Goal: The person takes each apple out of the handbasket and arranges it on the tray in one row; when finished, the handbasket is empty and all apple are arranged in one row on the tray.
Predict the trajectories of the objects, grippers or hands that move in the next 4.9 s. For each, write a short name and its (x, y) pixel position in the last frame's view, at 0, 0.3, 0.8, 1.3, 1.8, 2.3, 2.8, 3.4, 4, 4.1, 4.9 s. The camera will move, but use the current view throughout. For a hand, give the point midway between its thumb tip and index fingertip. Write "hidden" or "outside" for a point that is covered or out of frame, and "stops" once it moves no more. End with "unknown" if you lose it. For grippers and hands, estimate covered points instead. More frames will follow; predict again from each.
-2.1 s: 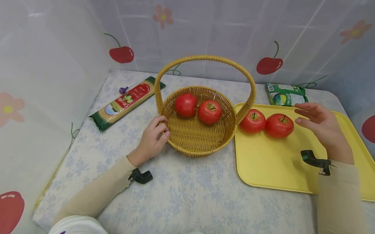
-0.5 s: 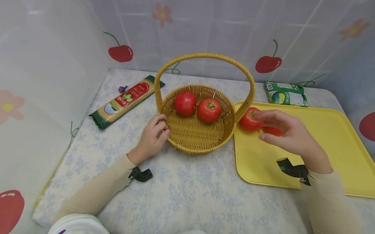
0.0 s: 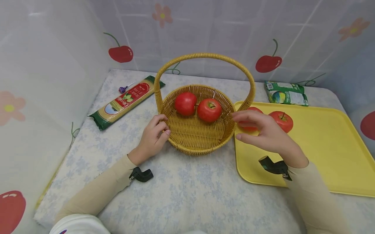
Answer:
red apple: (209, 110) (209, 110) (209, 110) (208, 110) (208, 110) (205, 118) stops
right hand: (236, 128) (224, 122) (211, 112) (208, 108) (206, 108) (202, 117) (205, 119) (204, 116) (204, 115) (204, 115) (205, 120)

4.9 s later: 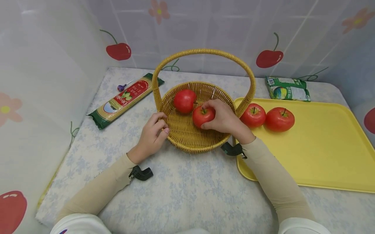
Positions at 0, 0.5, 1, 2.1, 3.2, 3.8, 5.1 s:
red apple: (204, 116) (203, 119) (201, 120) (202, 120) (237, 127) (271, 128) (314, 116)
right hand: (204, 117) (202, 121) (201, 123) (202, 123) (235, 132) (270, 131) (312, 116)

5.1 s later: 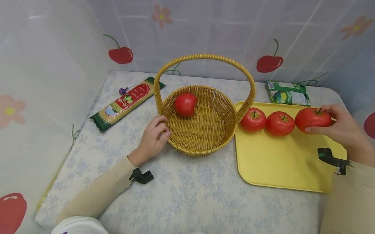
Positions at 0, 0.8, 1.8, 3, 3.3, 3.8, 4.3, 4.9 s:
red apple: (313, 120) (307, 126) stops
right hand: (312, 120) (308, 126) (307, 123) (308, 123) (313, 118) (318, 108) (305, 108) (270, 123)

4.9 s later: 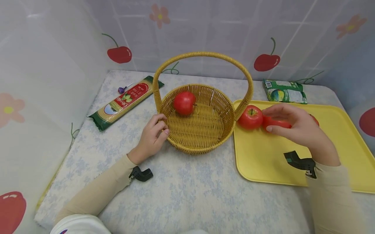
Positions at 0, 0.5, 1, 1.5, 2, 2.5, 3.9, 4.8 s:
right hand: (267, 121) (232, 130) (208, 117) (194, 107) (193, 107) (184, 114) (182, 101) (184, 109)

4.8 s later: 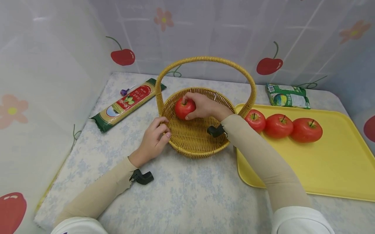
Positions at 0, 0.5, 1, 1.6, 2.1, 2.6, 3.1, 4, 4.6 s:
red apple: (186, 108) (186, 108) (186, 108) (187, 115) (185, 115) (186, 115) (186, 115) (186, 115) (191, 119)
right hand: (186, 112) (186, 112) (187, 112) (186, 111) (184, 112) (184, 114) (183, 115) (183, 116) (189, 120)

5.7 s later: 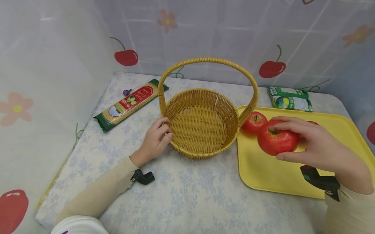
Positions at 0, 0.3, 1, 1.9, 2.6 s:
red apple: (278, 138) (314, 129) (349, 126) (337, 133) (337, 135)
right hand: (275, 144) (310, 129) (350, 120) (335, 129) (339, 129)

